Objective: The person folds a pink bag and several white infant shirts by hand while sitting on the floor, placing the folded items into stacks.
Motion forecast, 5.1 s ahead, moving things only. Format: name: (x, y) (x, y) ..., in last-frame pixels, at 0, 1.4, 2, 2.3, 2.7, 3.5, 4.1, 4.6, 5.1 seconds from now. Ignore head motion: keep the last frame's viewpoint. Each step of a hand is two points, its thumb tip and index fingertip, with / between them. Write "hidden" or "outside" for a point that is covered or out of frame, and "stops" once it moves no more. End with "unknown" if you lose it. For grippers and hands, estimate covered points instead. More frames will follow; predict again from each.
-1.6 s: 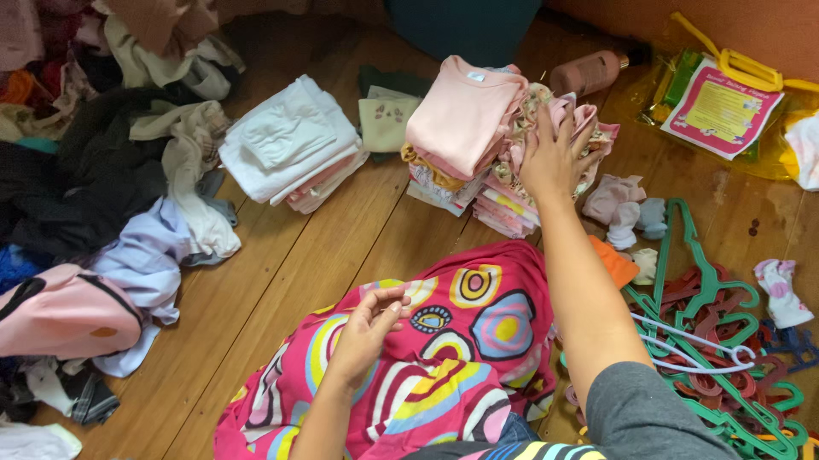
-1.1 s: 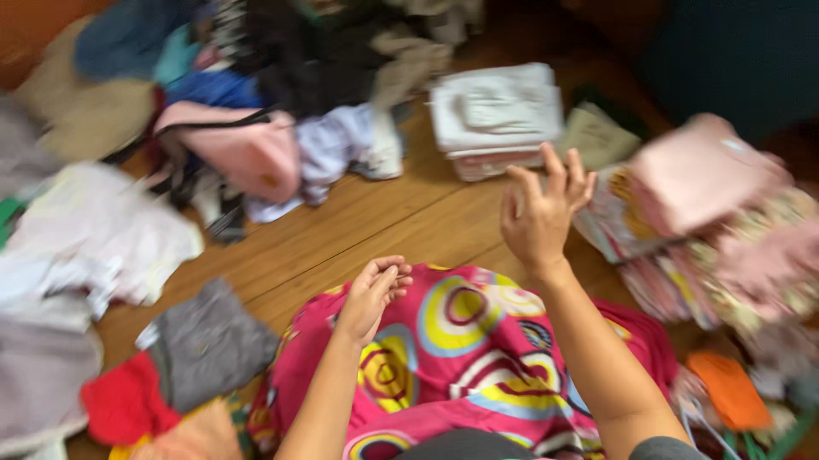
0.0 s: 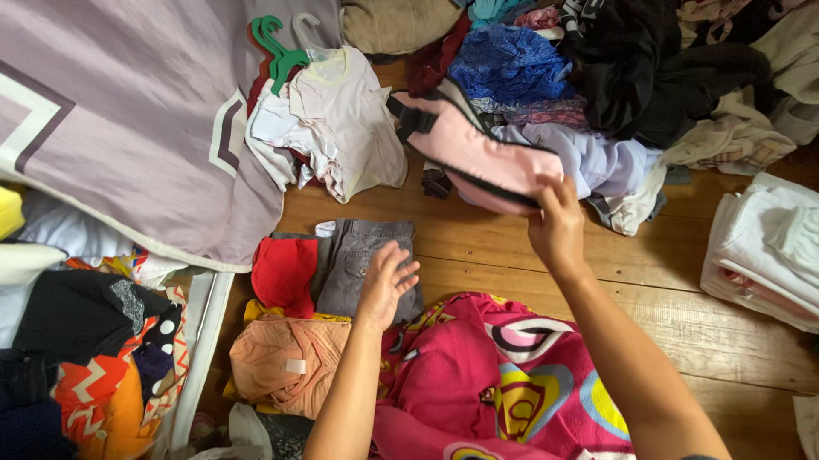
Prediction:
pink bag with black trim: (480, 151) (388, 359) (282, 291) (90, 327) (97, 304) (123, 304) (88, 328) stops
white onesie with small chest print: (352, 121) (352, 121) (352, 121) (352, 121) (352, 121) (352, 121) (352, 121) (352, 121) (415, 140)
bunch of white infant shirts on hangers: (307, 121) (307, 121) (307, 121) (307, 121) (307, 121) (307, 121) (307, 121) (322, 151) (390, 158)
white plastic hanger: (311, 41) (311, 41) (311, 41) (311, 41) (311, 41) (311, 41) (311, 41) (311, 41) (425, 124)
left hand: (396, 256)/(395, 245) (284, 353)/(305, 302) (180, 388)/(184, 347) (3, 414)/(7, 392) outside (47, 364)/outside (358, 224)/(337, 213) (359, 188)/(309, 203) (408, 203)/(399, 193)
right hand: (536, 208)/(538, 190) (514, 443)/(499, 452) (406, 331)/(384, 317) (426, 312)/(416, 304) (443, 309)/(431, 301) (455, 307)/(447, 296) (492, 307)/(488, 296) (571, 314)/(569, 302) (551, 294)/(548, 282)

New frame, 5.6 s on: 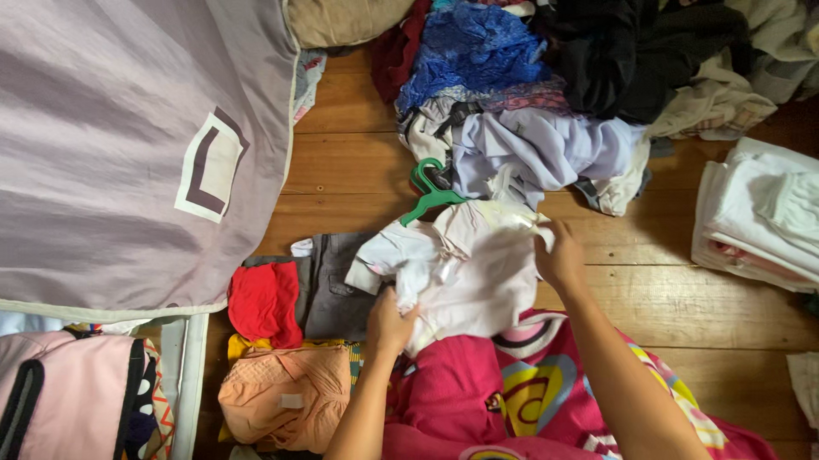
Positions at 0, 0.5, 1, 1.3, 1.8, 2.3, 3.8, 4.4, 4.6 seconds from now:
white onesie with small chest print: (480, 266) (486, 297) (519, 387) (559, 435) outside (582, 434) outside outside outside
bunch of white infant shirts on hangers: (429, 256) (574, 402) stops
white plastic hanger: (518, 215) (517, 250) (537, 331) (589, 348) (629, 381) (740, 408) hidden hidden hidden
left hand: (423, 310)/(400, 295) (433, 274)/(418, 249) (432, 283)/(452, 268) (456, 321)/(474, 299) (468, 332)/(489, 318) (485, 354)/(499, 334) (664, 411)/(700, 390) (484, 338)/(519, 342) (532, 365)/(568, 373)
right hand: (539, 237)/(543, 225) (496, 257)/(507, 254) (542, 343)/(539, 336) (588, 350)/(582, 345) (629, 384)/(624, 384) (698, 359)/(702, 351) (716, 438)/(711, 401) (643, 391)/(610, 353) (632, 409)/(600, 367)

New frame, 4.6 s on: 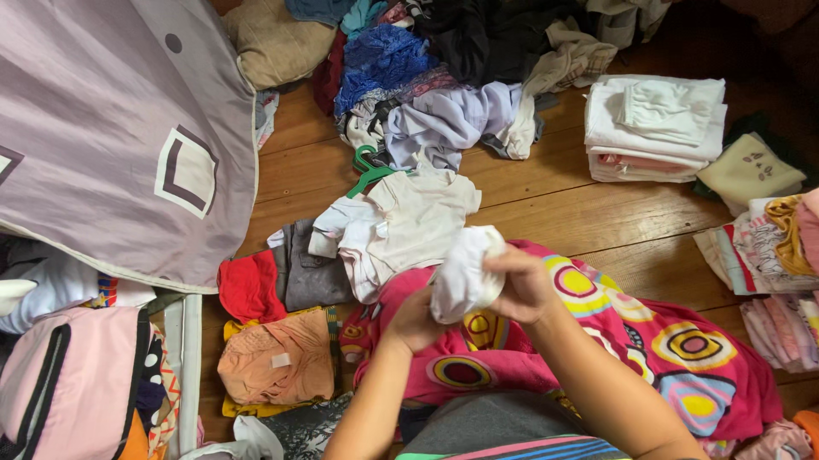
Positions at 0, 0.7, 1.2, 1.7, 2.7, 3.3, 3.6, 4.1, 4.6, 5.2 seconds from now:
white onesie with small chest print: (466, 272) (439, 283) (439, 287) (434, 298) (459, 317) (440, 263) (421, 248) (466, 255) (427, 260) (435, 271)
left hand: (436, 272)/(465, 271) (408, 310)/(418, 278) (410, 292)/(432, 264) (411, 282)/(438, 277) (411, 295)/(456, 284) (261, 282)/(305, 252) (318, 252)/(382, 230) (378, 293)/(372, 272) (328, 283)/(351, 252) (395, 259)/(418, 257)
right hand: (489, 261)/(464, 241) (493, 244)/(452, 248) (463, 268)/(449, 262) (445, 288)/(435, 267) (448, 311)/(448, 319) (594, 221)/(563, 213) (532, 234)/(501, 208) (529, 225)/(534, 209) (524, 232)/(524, 208) (453, 261)/(466, 267)

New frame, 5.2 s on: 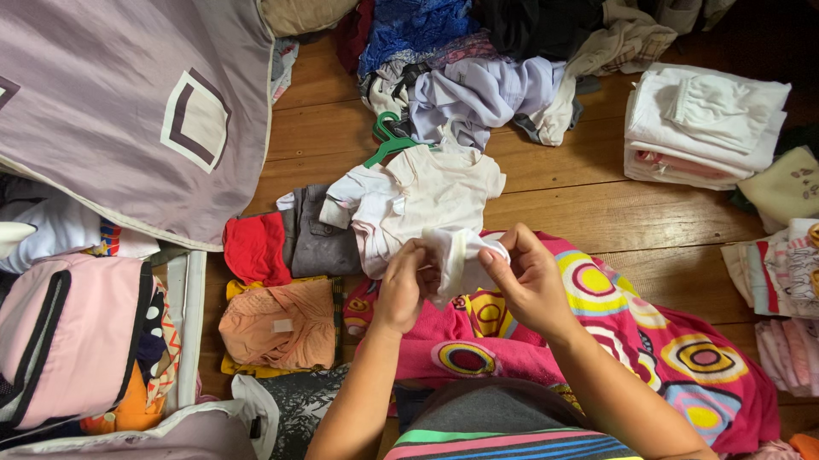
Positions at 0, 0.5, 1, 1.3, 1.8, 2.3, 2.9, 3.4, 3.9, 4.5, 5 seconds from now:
white onesie with small chest print: (461, 259) (438, 262) (436, 258) (479, 261) (466, 267) (469, 284) (479, 269) (455, 251) (430, 243) (444, 246) (457, 244)
left hand: (418, 243)/(441, 242) (418, 248)/(425, 230) (434, 259)/(419, 228) (414, 254)/(406, 219) (446, 257)/(435, 231) (465, 283)/(463, 261) (448, 284)/(433, 228) (441, 261)/(449, 254) (442, 262)/(424, 224) (435, 265)/(399, 216) (429, 264)/(380, 220)
right hand: (483, 253)/(496, 260) (473, 260)/(486, 255) (468, 258)/(471, 260) (516, 238)/(521, 250) (481, 256)/(500, 264) (484, 266)/(499, 273) (511, 229)/(520, 226) (480, 193)/(475, 188) (482, 266)/(475, 267) (506, 235)/(501, 218) (532, 228)/(525, 209)

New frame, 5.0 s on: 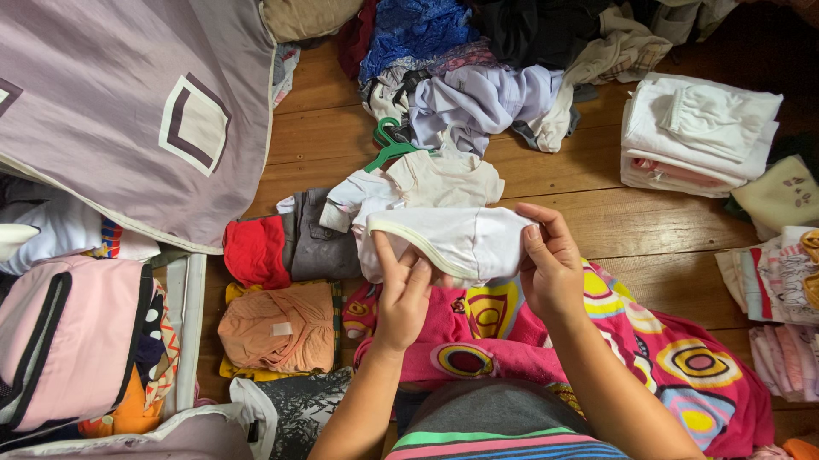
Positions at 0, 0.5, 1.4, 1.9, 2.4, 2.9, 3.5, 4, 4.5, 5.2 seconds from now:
white onesie with small chest print: (454, 243) (450, 242) (421, 190) (431, 209) (491, 237) (526, 217) (511, 215) (506, 307) (509, 292) (505, 290)
left hand: (427, 262)/(379, 219) (413, 243)/(389, 207) (435, 165)/(398, 172) (332, 204)/(319, 200) (359, 205)/(367, 212) (385, 173)/(394, 176) (381, 260)/(395, 245) (390, 258)/(381, 267) (399, 239)/(389, 243) (439, 378)/(442, 342)
right hand: (529, 228)/(522, 209) (511, 222)/(507, 210) (441, 276)/(430, 251) (550, 171)/(577, 136) (642, 171)/(643, 160) (657, 202)/(664, 172) (657, 243)/(651, 227) (611, 261)/(614, 259) (623, 237)/(638, 237) (601, 349)/(606, 338)

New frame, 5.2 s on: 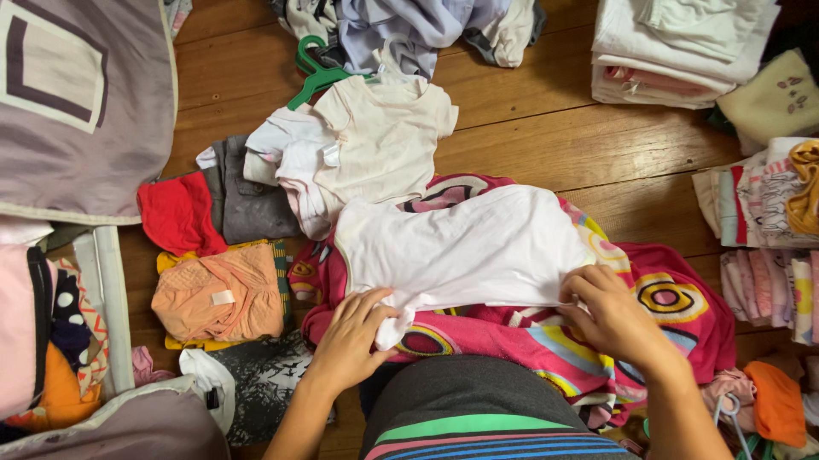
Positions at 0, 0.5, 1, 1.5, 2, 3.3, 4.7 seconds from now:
white onesie with small chest print: (461, 253) (456, 236) (458, 207) (455, 161) (461, 259) stops
left hand: (393, 350)/(393, 314) (364, 261)/(360, 238) (334, 210)/(341, 199) (292, 112)/(301, 96) (345, 317)/(363, 316) (360, 221)/(355, 213) (371, 245)/(337, 228)
right hand: (561, 311)/(567, 300) (563, 251)/(562, 238) (596, 205)/(597, 197) (662, 116)/(664, 113) (563, 308)/(559, 296) (556, 222)/(551, 207) (514, 242)/(518, 221)

